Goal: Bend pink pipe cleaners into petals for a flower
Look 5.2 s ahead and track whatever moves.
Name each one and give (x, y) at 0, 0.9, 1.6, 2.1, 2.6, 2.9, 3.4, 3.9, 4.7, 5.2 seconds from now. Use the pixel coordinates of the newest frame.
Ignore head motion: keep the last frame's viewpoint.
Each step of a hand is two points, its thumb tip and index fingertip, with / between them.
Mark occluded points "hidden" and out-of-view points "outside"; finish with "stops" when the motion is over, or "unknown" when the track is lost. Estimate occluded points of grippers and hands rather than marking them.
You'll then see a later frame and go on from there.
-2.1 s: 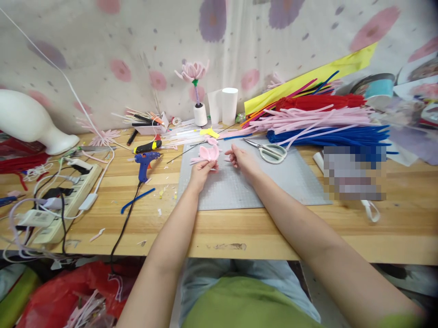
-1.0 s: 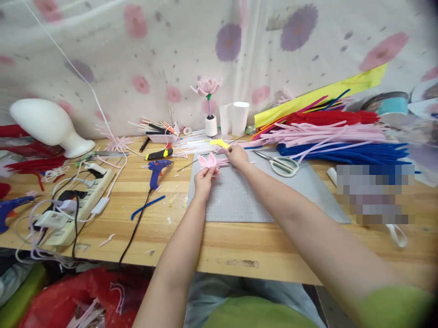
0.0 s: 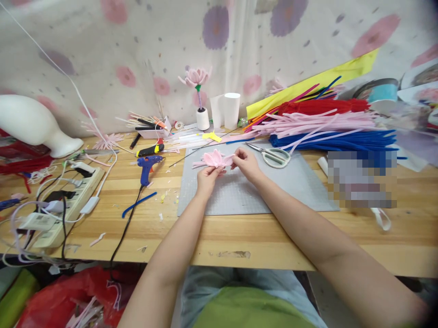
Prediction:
pink pipe cleaner petal cluster: (213, 159) (214, 158) (208, 157) (214, 159) (204, 149) (213, 143) (208, 144) stops
left hand: (224, 166)/(223, 167) (223, 165)/(221, 165) (213, 161)/(212, 165) (219, 167)/(216, 174) (210, 153)/(209, 156) (213, 147)/(213, 148) (203, 148)/(201, 146) (205, 167)/(209, 164) (211, 164)/(213, 164) (208, 160)/(209, 160)
right hand: (232, 158)/(236, 159) (245, 141)/(226, 154) unknown

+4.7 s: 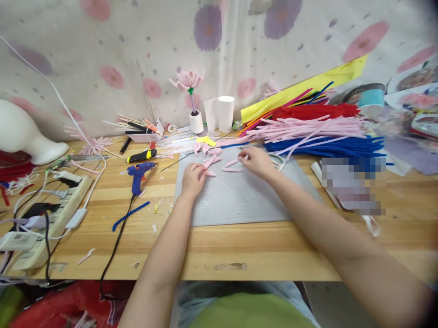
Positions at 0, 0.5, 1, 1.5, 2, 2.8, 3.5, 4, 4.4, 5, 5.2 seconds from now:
folded pink pipe cleaner pieces: (211, 162) (209, 166) (218, 172) (214, 177) (215, 176) (221, 172) (224, 173) (222, 173) (223, 168) (226, 168) (227, 167)
left hand: (206, 171)/(208, 171) (203, 167)/(204, 167) (220, 172)/(220, 172) (216, 172)/(211, 172) (215, 171)/(214, 166) (223, 171)/(220, 180) (224, 174)/(221, 181) (221, 168)/(223, 168) (216, 167)/(218, 168) (220, 171)/(221, 174) (223, 171)/(221, 175)
right hand: (240, 158)/(239, 157) (237, 164)/(236, 162) (222, 178)/(220, 173) (229, 175)/(224, 165) (232, 172)/(226, 162) (228, 170)/(227, 162) (221, 177)/(217, 169) (222, 167)/(217, 171) (230, 158)/(221, 165) (234, 155)/(230, 162) (234, 154)/(232, 162)

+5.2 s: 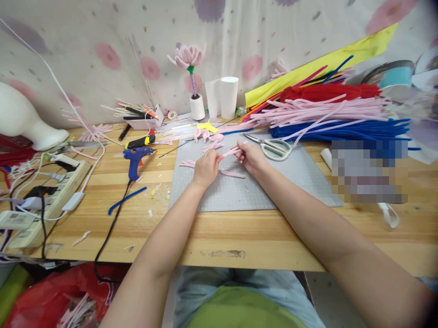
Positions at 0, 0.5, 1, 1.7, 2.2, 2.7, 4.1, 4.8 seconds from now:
V-shaped pink pipe cleaner: (233, 150) (233, 150) (230, 150) (233, 148) (234, 148) hidden (237, 149) (245, 147)
right hand: (235, 138)/(232, 148) (233, 140)/(235, 151) (221, 150)/(226, 156) (226, 146)/(230, 151) (220, 159)/(222, 152) (227, 159)/(223, 153) (223, 149)/(221, 145) (231, 141)/(239, 149)

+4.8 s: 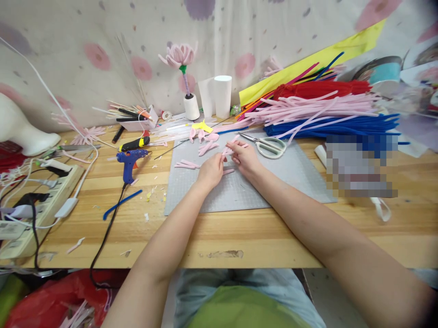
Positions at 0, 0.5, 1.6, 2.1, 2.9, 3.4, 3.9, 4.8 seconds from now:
folded pink pipe cleaner pieces: (227, 153) (222, 154) (197, 147) (203, 156) (204, 150) (210, 151) (209, 151) (215, 152)
V-shaped pink pipe cleaner: (240, 147) hidden (231, 149) stops
short pink pipe cleaner: (228, 171) (228, 171) (217, 176) (224, 152) (222, 161) (217, 158) (222, 159) (228, 152)
left hand: (223, 157)/(226, 162) (219, 155)/(221, 158) (197, 149)/(200, 153) (204, 152)/(204, 155) (206, 152)/(208, 155) (212, 156)/(214, 160) (209, 153)/(210, 158) (218, 159)/(220, 163)
right hand: (226, 141)/(234, 149) (224, 145)/(228, 148) (216, 177)/(216, 174) (221, 155)/(225, 146) (219, 159)/(224, 147) (218, 157)/(222, 150) (220, 149)/(225, 152) (233, 139)/(237, 143)

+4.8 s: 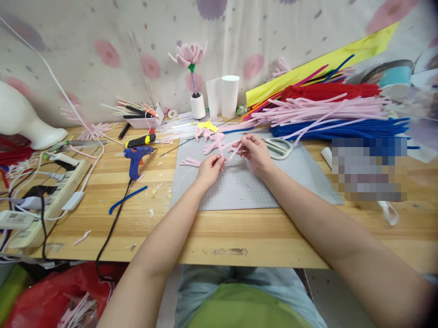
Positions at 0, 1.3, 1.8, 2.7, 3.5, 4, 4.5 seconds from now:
short pink pipe cleaner: (235, 150) (233, 152) (236, 147) (240, 151) (227, 165) (223, 167) hidden
left hand: (224, 158)/(225, 162) (224, 160)/(226, 162) (223, 156)/(223, 158) (220, 158)/(217, 159) (223, 154)/(220, 157) (219, 150)/(218, 155) (227, 153)/(222, 157)
right hand: (240, 138)/(244, 143) (221, 156)/(225, 157) (224, 150)/(227, 159) (242, 133)/(238, 147) (220, 159)/(226, 161) (219, 162)/(224, 164) (223, 151)/(226, 154)

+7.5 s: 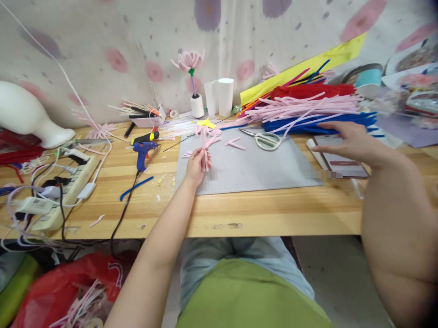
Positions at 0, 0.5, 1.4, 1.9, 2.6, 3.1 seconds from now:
folded pink pipe cleaner pieces: (205, 153) (197, 153) (214, 155) (218, 160) (218, 152) (208, 155)
left hand: (205, 149)/(206, 150) (197, 150)/(198, 152) (216, 156)/(216, 159) (218, 158)/(219, 162) (217, 151)/(217, 150) (208, 152)/(210, 151)

